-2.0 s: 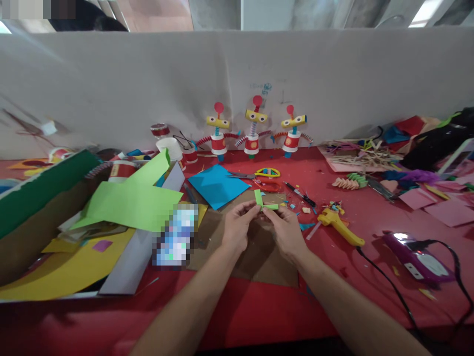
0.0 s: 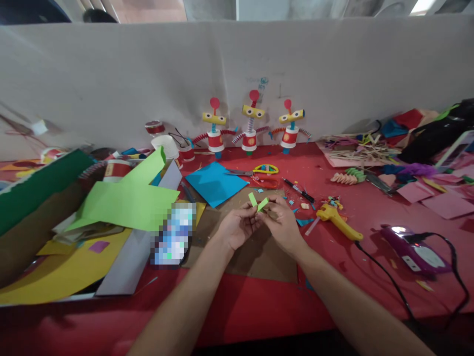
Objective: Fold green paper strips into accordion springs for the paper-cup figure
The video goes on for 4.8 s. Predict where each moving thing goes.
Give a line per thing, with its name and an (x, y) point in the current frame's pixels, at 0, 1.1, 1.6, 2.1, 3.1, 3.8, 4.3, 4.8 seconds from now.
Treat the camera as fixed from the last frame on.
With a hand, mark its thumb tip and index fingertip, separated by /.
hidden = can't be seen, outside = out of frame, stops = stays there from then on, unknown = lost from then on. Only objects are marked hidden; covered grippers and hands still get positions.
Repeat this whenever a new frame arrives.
right hand: (259, 212)/(258, 211) (263, 208)/(259, 204) (264, 204)/(260, 205) (266, 203)/(263, 205) (263, 204)/(262, 205) (263, 208)/(261, 204) (264, 206)/(262, 202) (265, 203)/(263, 206)

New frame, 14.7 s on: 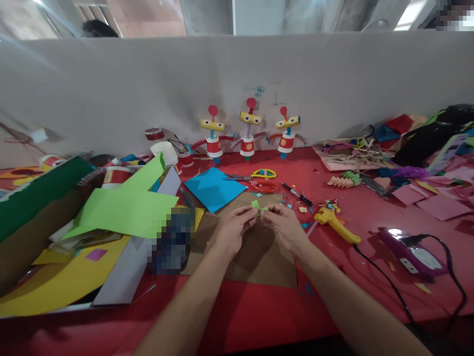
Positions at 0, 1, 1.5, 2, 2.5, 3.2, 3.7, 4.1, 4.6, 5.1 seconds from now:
right hand: (261, 212)/(263, 213) (262, 209)/(263, 205) (262, 209)/(258, 207) (262, 209)/(261, 207) (260, 212)/(256, 207) (261, 209)/(259, 205) (259, 211)/(255, 206) stops

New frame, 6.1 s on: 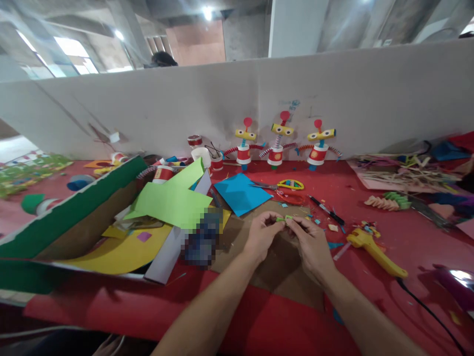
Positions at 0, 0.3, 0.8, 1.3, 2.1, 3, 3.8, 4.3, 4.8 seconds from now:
left hand: (286, 222)/(283, 220) (286, 219)/(282, 216) (285, 219)/(280, 218) (288, 218)/(283, 220) (287, 219)/(282, 217) (287, 217)/(285, 210) (288, 219)/(285, 214) (285, 222)/(285, 219) (287, 223)/(289, 221)

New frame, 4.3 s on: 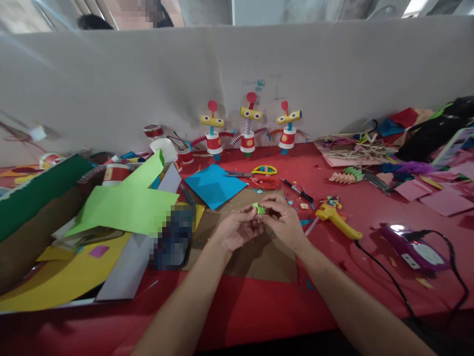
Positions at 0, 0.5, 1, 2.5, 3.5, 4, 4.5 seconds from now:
green folded paper strips: (258, 209) (259, 211) (252, 205) (226, 190) stops
red and yellow scissors: (253, 176) (253, 176) (253, 176) (268, 211) (271, 213) (271, 214) (273, 208)
left hand: (258, 210)/(258, 207) (259, 212)/(262, 209) (253, 204)/(252, 205) (228, 191)/(228, 191) (230, 191)/(231, 191) (230, 191)/(231, 191) (225, 190)/(228, 188)
right hand: (258, 214)/(255, 207) (257, 215)/(253, 207) (258, 211)/(255, 193) (273, 222)/(269, 201) (276, 224)/(271, 204) (276, 226)/(269, 207) (275, 218)/(275, 201)

